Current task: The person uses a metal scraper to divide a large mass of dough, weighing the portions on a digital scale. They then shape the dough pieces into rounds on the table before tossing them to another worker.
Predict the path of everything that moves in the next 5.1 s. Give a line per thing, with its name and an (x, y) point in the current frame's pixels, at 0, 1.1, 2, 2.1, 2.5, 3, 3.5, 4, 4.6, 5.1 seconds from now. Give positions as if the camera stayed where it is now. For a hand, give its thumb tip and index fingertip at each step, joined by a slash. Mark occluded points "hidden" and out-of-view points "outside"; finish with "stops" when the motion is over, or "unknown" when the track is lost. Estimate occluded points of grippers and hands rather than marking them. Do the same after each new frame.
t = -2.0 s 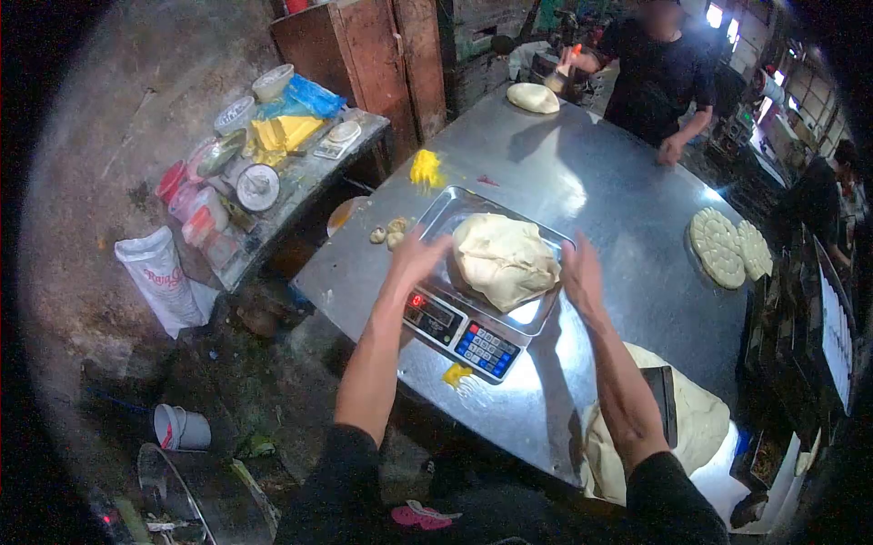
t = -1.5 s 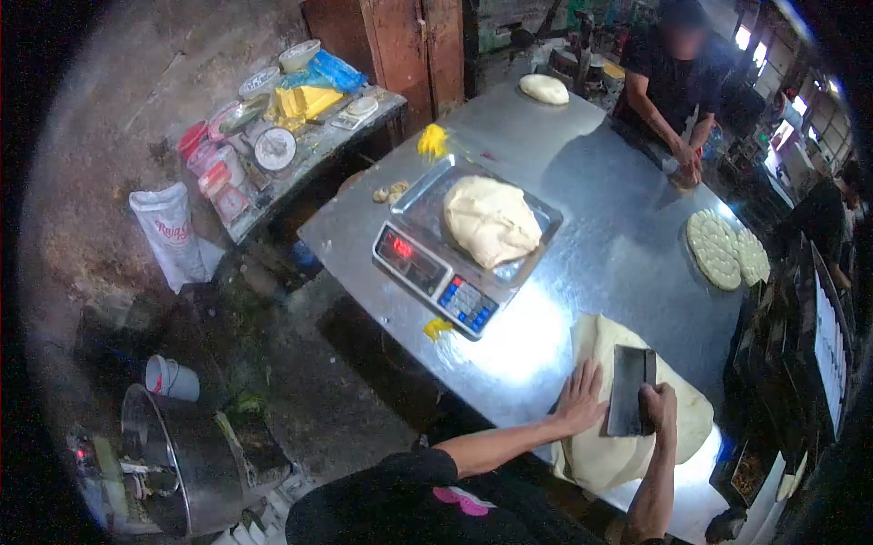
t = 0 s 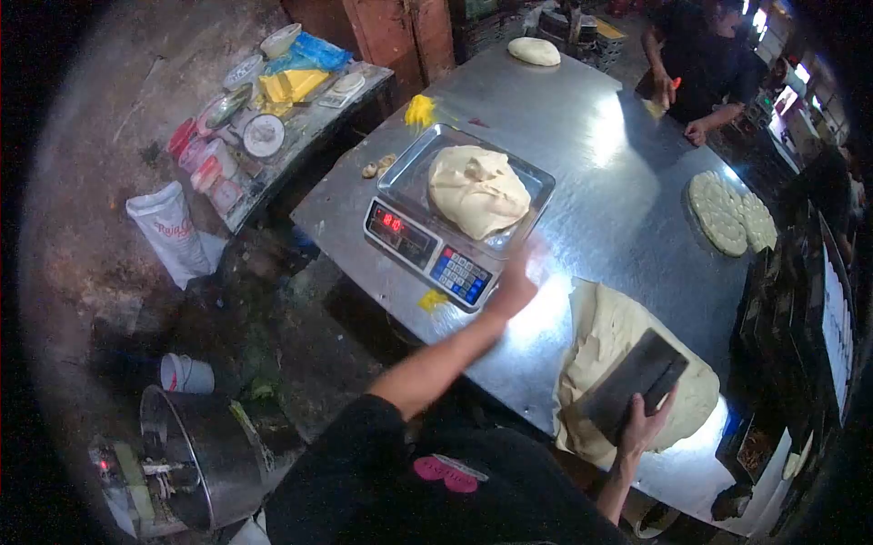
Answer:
dark metal dough scraper: (634, 386) (592, 379) (649, 372) (650, 371) (649, 370) (650, 369) (678, 328) (480, 211) (668, 368) (669, 359)
left hand: (545, 269)/(540, 243) (565, 364)/(569, 360) (465, 171)/(467, 142) (466, 189)/(469, 162) (569, 372)/(575, 337) (581, 405)/(590, 366) (496, 262)/(493, 245) (455, 207)/(459, 199) (621, 380)/(626, 333) (577, 419)/(569, 402)
right hand: (636, 396)/(672, 377) (595, 391)/(622, 360) (659, 374)/(675, 363) (661, 374)/(678, 364) (658, 371)/(674, 360) (659, 373)/(675, 361) (677, 338)/(718, 316) (494, 224)/(516, 177) (677, 367)/(693, 352) (677, 359)/(690, 351)

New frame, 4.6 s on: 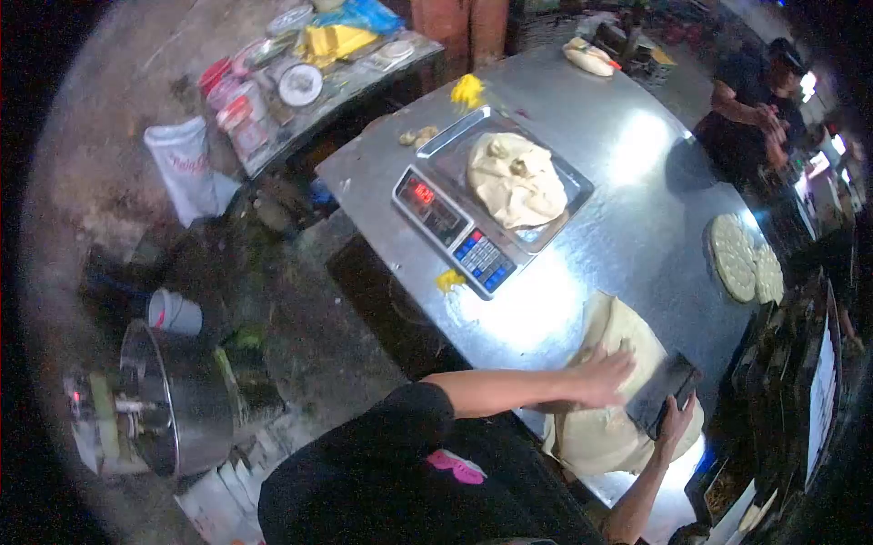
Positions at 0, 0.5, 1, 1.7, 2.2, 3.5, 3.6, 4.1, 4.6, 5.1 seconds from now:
dark metal dough scraper: (663, 394) (662, 386) (659, 389) (665, 374) stops
left hand: (621, 396)/(634, 351) (574, 426)/(569, 408) (563, 438)/(560, 424) (531, 218)/(537, 193) (546, 221)/(554, 208) (481, 278)/(484, 273) (504, 263)/(505, 255) (552, 214)/(547, 172) (551, 208)/(554, 184) (550, 353)/(567, 328)
right hand: (672, 394)/(689, 383) (672, 387)/(684, 382) (669, 390)/(677, 386) (541, 214)/(543, 191) (545, 302)/(538, 299) (550, 213)/(555, 189) (554, 206)/(561, 180) (552, 192)/(559, 180) (578, 317)/(567, 305) (639, 333)/(640, 327)

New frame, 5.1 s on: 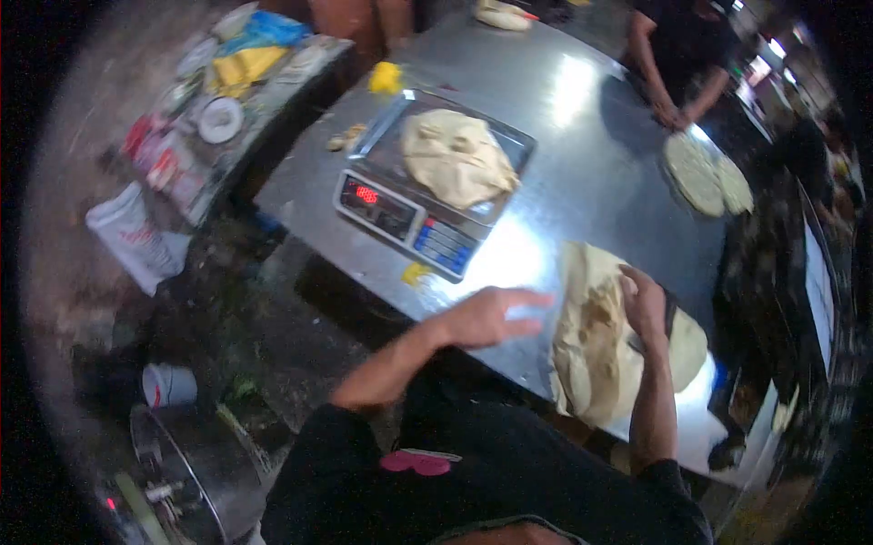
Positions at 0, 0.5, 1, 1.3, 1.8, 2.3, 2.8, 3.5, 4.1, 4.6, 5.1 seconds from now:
left hand: (535, 323)/(546, 292) (401, 331)/(400, 316) (408, 310)/(408, 296) (457, 265)/(459, 248) (494, 182)/(491, 152) (499, 193)/(501, 155) (429, 312)/(431, 306) (356, 300)/(361, 297) (461, 226)/(461, 208) (485, 177)/(485, 151) (492, 179)/(492, 157)
right hand: (619, 276)/(619, 269) (525, 173)/(524, 161) (586, 227)/(589, 216) (514, 191)/(517, 173) (501, 175)/(503, 168) (576, 259)/(572, 254) (614, 239)/(622, 233) (559, 188)/(561, 183) (505, 191)/(512, 170) (493, 176)/(498, 165) (508, 277)/(501, 279)

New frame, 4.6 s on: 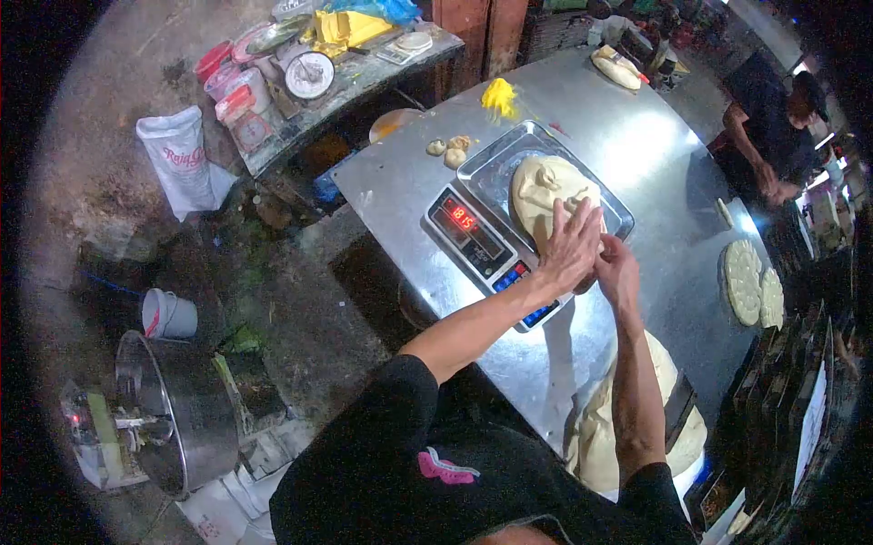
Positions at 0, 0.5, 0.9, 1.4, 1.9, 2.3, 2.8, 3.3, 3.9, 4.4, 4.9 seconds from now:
folded pale dough portion: (554, 199) (554, 199) (554, 199) (554, 199) (554, 199) (554, 199) (560, 210) (665, 215) (785, 261) (715, 462) (685, 518)
left hand: (591, 248)/(599, 222) (594, 250)/(601, 229) (627, 329)/(642, 293) (457, 352)/(452, 363) (411, 310)/(409, 316) (472, 230)/(470, 230) (518, 181)/(533, 143) (538, 233)/(547, 175) (563, 242)/(563, 196) (719, 455)/(722, 431) (678, 523)/(681, 504)
right hand: (598, 249)/(603, 237) (597, 361)/(588, 359) (644, 377)/(660, 360) (652, 266)/(649, 246) (631, 210)/(633, 200) (592, 189)/(599, 166) (554, 197)/(559, 168) (689, 211)/(714, 194) (831, 252)/(849, 246) outside/(680, 511) (676, 526)/(677, 523)

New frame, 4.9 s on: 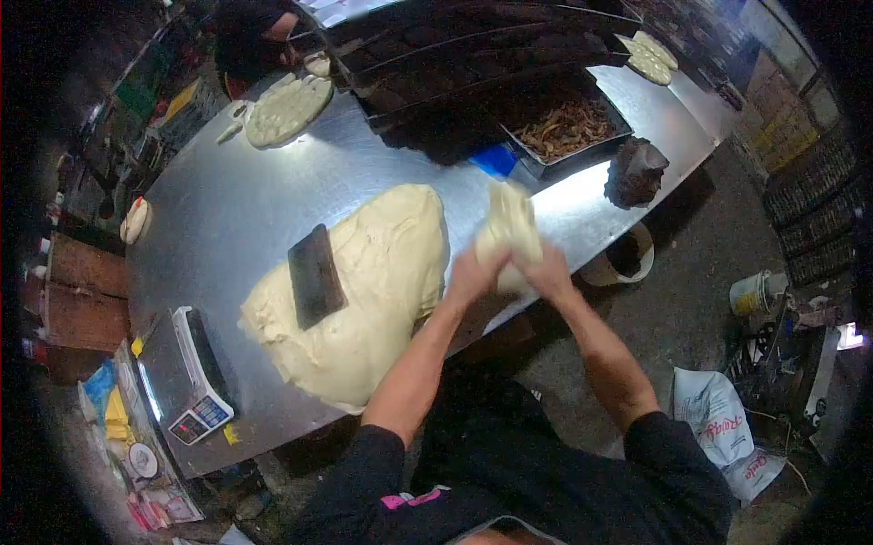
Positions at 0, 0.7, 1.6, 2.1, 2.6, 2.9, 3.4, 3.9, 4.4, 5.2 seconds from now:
folded pale dough portion: (507, 234) (553, 223) (543, 216) (552, 175) (538, 243) (544, 216) (513, 217) (522, 182) (527, 204) (527, 217)
left hand: (507, 252)/(488, 235) (553, 211)/(518, 198) (496, 218)/(465, 205) (565, 183)/(537, 173) (480, 238)/(465, 235) (530, 193)/(529, 198) (465, 207)/(457, 203) (485, 206)/(479, 189) (511, 252)/(495, 232) (559, 204)/(547, 182)
right hand: (512, 257)/(522, 243) (540, 212)/(537, 193) (576, 189)/(571, 172) (564, 177)/(546, 170) (551, 191)/(547, 188) (523, 178)/(513, 174) (543, 202)/(530, 177) (541, 184)/(512, 184) (552, 180)/(529, 153) (520, 228)/(502, 206)

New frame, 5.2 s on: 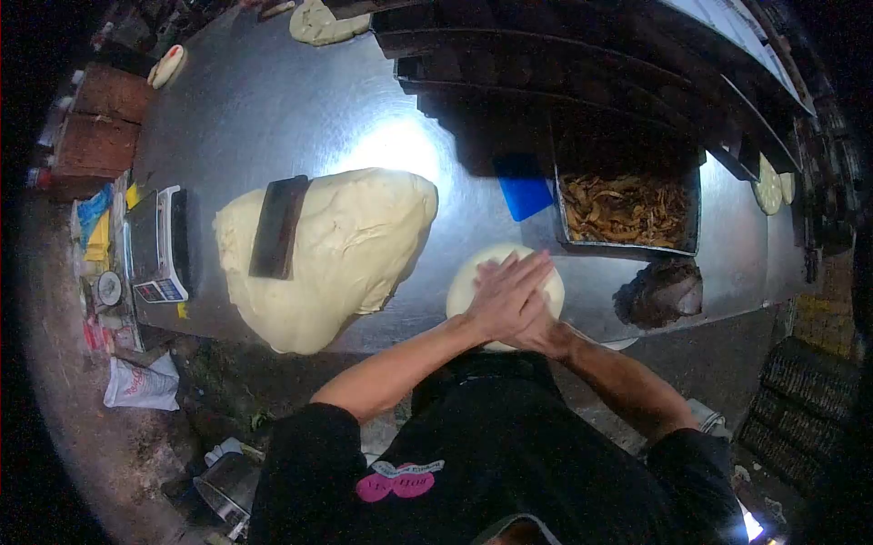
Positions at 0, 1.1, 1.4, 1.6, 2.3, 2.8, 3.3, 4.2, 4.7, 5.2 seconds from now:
folded pale dough portion: (503, 294) (249, 278) (64, 181) (177, 77) stops
dark metal dough scraper: (278, 228) (278, 228) (278, 228) (278, 228) (209, 261) (228, 333) (275, 346) (210, 314) (172, 316) hidden
smooth pale dough portion: hidden hidden hidden hidden hidden (279, 354) (276, 348) (244, 451) (153, 333) (135, 248)
left hand: (543, 305)/(552, 270) (216, 267)/(216, 225) (67, 228)/(68, 209) (144, 349)/(144, 331) (245, 305)/(220, 293) (283, 359)/(274, 346) (276, 346)/(262, 314) (234, 465)/(232, 440) (142, 348)/(138, 330) (125, 265)/(128, 260)
right hand: (489, 301)/(488, 264) (258, 260)/(274, 203) (87, 118)/(93, 93) (216, 201)/(244, 180) (211, 249)/(215, 225) (237, 326)/(235, 317) (295, 337)/(294, 324) (217, 291)/(206, 257) (149, 310)/(157, 297) (129, 223)/(129, 196)

